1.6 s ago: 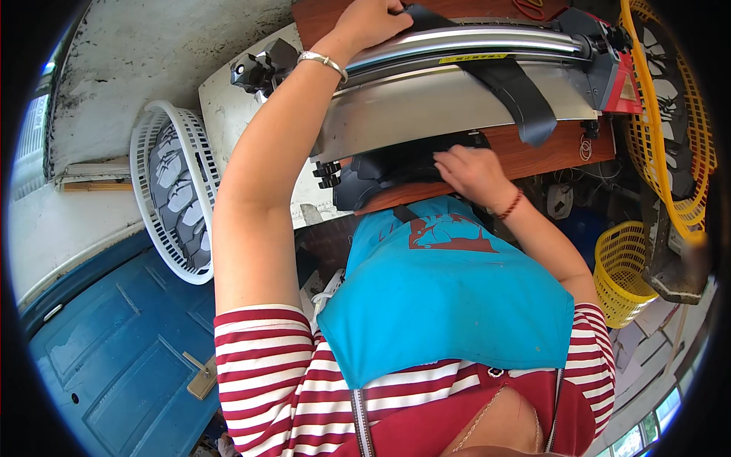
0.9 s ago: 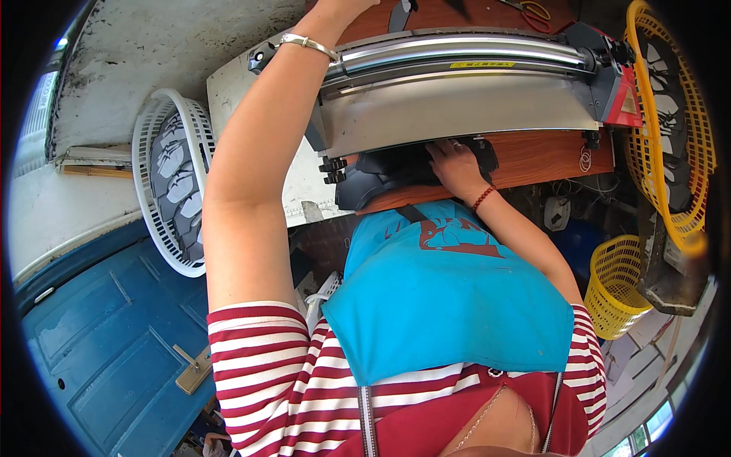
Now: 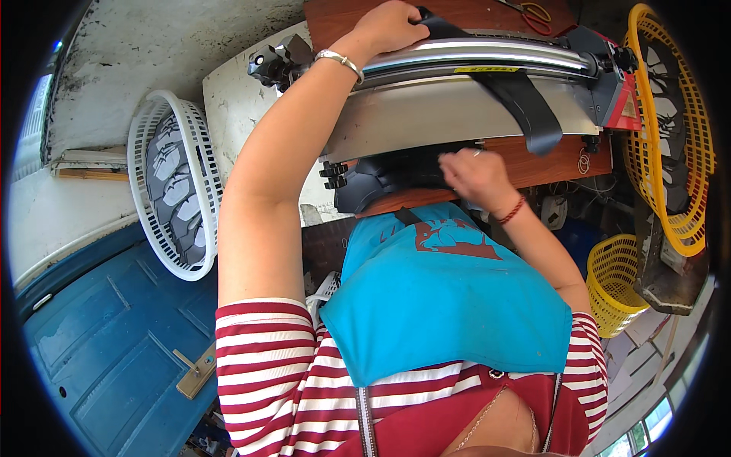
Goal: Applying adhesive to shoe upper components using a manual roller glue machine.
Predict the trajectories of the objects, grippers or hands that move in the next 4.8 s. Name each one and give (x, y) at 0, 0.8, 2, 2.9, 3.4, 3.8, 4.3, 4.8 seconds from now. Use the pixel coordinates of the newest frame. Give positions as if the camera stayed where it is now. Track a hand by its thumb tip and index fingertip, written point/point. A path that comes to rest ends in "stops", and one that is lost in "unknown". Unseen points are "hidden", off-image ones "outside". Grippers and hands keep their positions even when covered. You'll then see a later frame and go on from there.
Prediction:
bunch of curved black shoe pieces: (440, 23) (433, 6) (427, 18) (434, 19) (462, 11) (408, 14) (453, 19) (436, 10)
curved black shoe piece: (411, 166) (477, 101) hidden hidden hidden hidden hidden hidden
curved black shoe piece: hidden (417, 167) (495, 94) hidden hidden hidden hidden hidden
curved black shoe piece: hidden hidden (414, 166) (477, 87) (500, 22) hidden hidden hidden
curved black shoe piece: hidden hidden hidden hidden (418, 164) (481, 126) (511, 71) hidden
curved black shoe piece: hidden hidden hidden hidden hidden hidden (410, 167) (448, 156)
left hand: (423, 29)/(412, 33) (418, 23)/(415, 27) (425, 34)/(414, 36) (428, 35)/(420, 38) outside outside (426, 18)/(417, 15) outside
right hand: (450, 163)/(446, 155) (525, 142)/(523, 130) (475, 149)/(471, 135) (518, 139)/(515, 125) (405, 187)/(401, 181) (533, 173)/(528, 160) (423, 177)/(417, 165) (508, 188)/(502, 178)

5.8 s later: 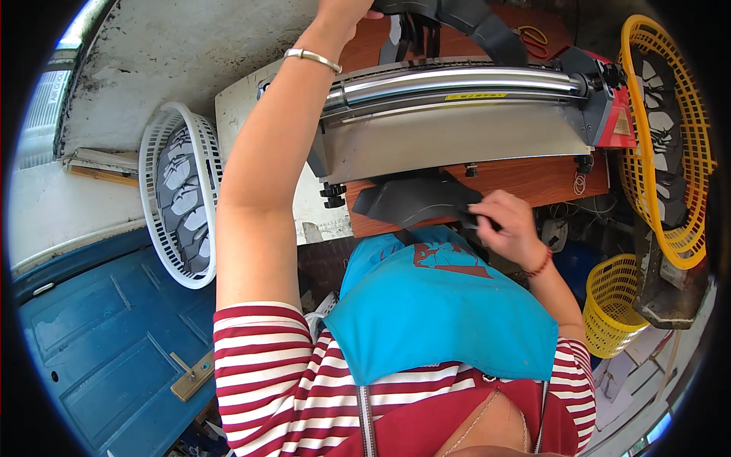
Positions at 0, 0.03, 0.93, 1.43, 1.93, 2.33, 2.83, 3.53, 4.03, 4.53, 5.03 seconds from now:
bunch of curved black shoe pieces: (457, 16) (452, 13) (463, 17) (185, 36) (175, 205) (182, 203) (182, 203) hidden hidden hidden hidden
curved black shoe piece: (420, 200) (430, 197) (493, 36) hidden hidden hidden hidden hidden hidden hidden hidden
curved black shoe piece: hidden hidden (413, 192) (413, 192) (413, 189) (431, 192) (495, 112) (476, 28) hidden hidden hidden
curved black shoe piece: hidden hidden hidden hidden hidden (384, 204) (384, 204) (455, 187) (489, 98) outside (103, 87)
left hand: outside outside outside (111, 68)/(113, 61) (185, 186)/(183, 175) (235, 75)/(242, 57) (438, 53)/(431, 53) outside (441, 49)/(431, 47) outside (66, 131)/(62, 133)
right hand: (482, 217)/(474, 210) (493, 214)/(486, 206) (420, 204)/(415, 185) (429, 197)/(424, 188) (432, 198)/(427, 192) (476, 214)/(470, 207) (450, 192)/(446, 178) (510, 211)/(505, 201) (485, 170)/(483, 163) (488, 211)/(486, 205) (449, 203)/(446, 199)

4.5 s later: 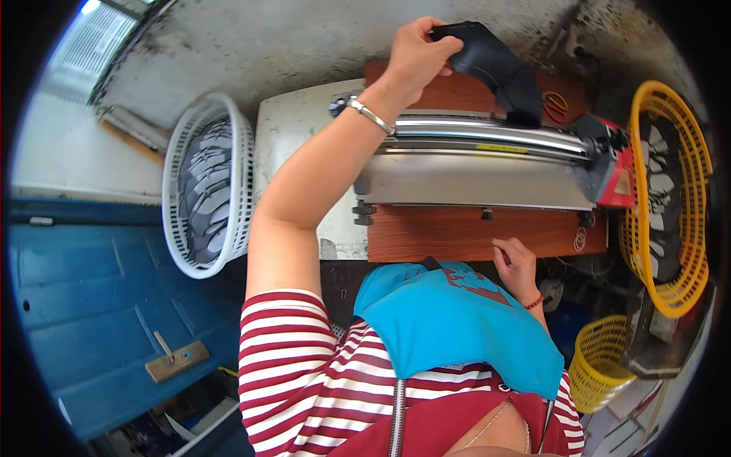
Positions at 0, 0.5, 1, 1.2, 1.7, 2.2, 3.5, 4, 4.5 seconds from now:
stack of black shoe pieces with grey patches: hidden hidden (661, 189) (661, 189) (661, 189) (661, 189) (655, 181) (655, 206) (650, 208)
curved black shoe piece: (497, 63) (173, 51) hidden hidden hidden hidden hidden hidden hidden
left hand: (454, 40)/(449, 35) (131, 73)/(125, 73) (232, 137)/(229, 128) (232, 84)/(233, 75) (639, 122)/(639, 118) (627, 158)/(614, 141) (642, 174)/(634, 139) (637, 203)/(639, 168) (635, 205)/(626, 169)
right hand: (494, 250)/(493, 244) (460, 240)/(458, 236) (481, 248)/(481, 244) (569, 241)/(570, 234) (664, 276)/(667, 272) (664, 286)/(669, 282) stops

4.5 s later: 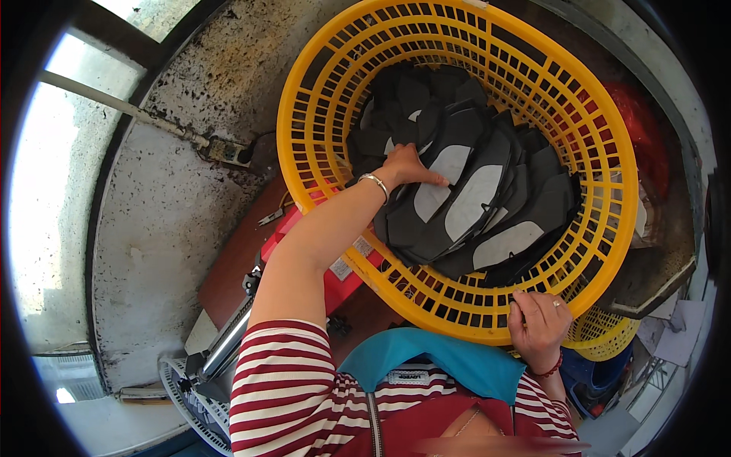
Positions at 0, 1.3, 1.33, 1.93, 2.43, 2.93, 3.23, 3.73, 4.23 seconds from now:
stack of black shoe pieces with grey patches: (448, 185) (486, 219) (486, 218) (493, 227) (488, 212) (483, 219) (444, 393) (270, 426) (298, 404)
left hand: (441, 190)/(411, 152) (483, 222)/(450, 173) (483, 228)/(448, 177) (486, 242)/(456, 191) (487, 219)/(473, 185) (477, 217)/(483, 180) (439, 412)/(475, 284) (297, 435)/(274, 394) (303, 409)/(288, 401)
right hand: (518, 304)/(520, 295) (507, 302)/(513, 291) (507, 303)/(513, 292) (508, 304)/(514, 292) (511, 301)/(516, 289) (547, 311)/(594, 242) (509, 398)/(583, 305) (322, 423)/(320, 415) (314, 392)/(296, 389)

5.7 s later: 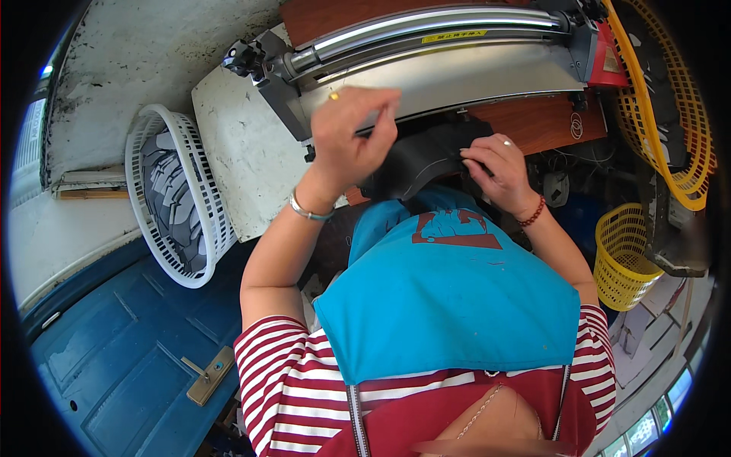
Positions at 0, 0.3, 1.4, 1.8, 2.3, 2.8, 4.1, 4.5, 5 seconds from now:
curved black shoe piece: (423, 154) (461, 80) outside outside outside outside outside outside outside
curved black shoe piece: hidden hidden (444, 69) (479, 45) hidden hidden hidden hidden hidden
curved black shoe piece: hidden hidden hidden (418, 141) (449, 81) (481, 40) hidden hidden hidden
curved black shoe piece: hidden hidden hidden hidden hidden hidden (421, 138) (434, 74) outside
left hand: (386, 105)/(396, 94) (392, 14)/(394, 8) outside outside outside outside outside outside/(380, 1) outside
right hand: (466, 163)/(466, 153) (502, 107)/(502, 101) (492, 106)/(492, 96) (420, 157)/(417, 142) (501, 120)/(500, 111) (410, 156)/(407, 143) (428, 151)/(425, 145) (483, 110)/(482, 100) (430, 149)/(427, 141)

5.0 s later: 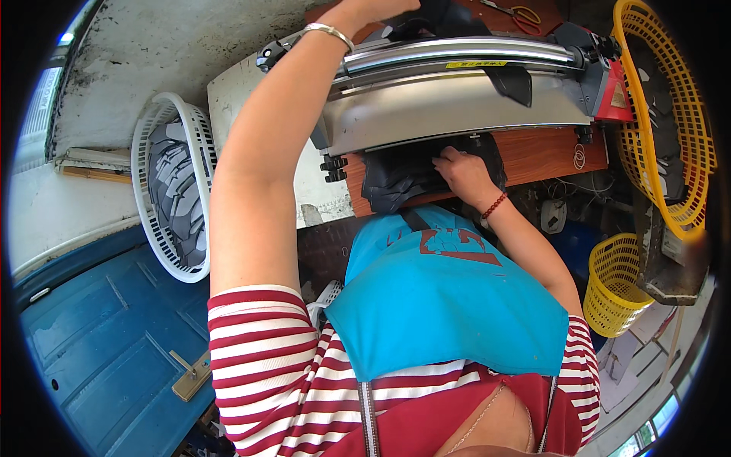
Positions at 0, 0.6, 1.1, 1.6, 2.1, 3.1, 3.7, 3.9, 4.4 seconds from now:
curved black shoe piece: (440, 16) (394, 6) (447, 15) outside (447, 12) (200, 28) (135, 190) (121, 216) (184, 220)
curved black shoe piece: (428, 160) (460, 85) (477, 22) hidden hidden hidden hidden hidden hidden
curved black shoe piece: hidden hidden (431, 158) (461, 88) (483, 24) hidden hidden hidden hidden
left hand: (407, 4)/outside (417, 31)/(405, 37) outside (411, 17)/(414, 18) outside (117, 74)/(112, 72) (109, 205)/(104, 212) (116, 233)/(111, 239) (211, 211)/(201, 205)
right hand: (440, 169)/(437, 162) (496, 125)/(496, 114) (446, 172)/(443, 164) (505, 129)/(504, 119) (445, 163)/(441, 153) (447, 168)/(451, 145) (445, 178)/(439, 150) (448, 188)/(440, 157) (450, 192)/(442, 171)

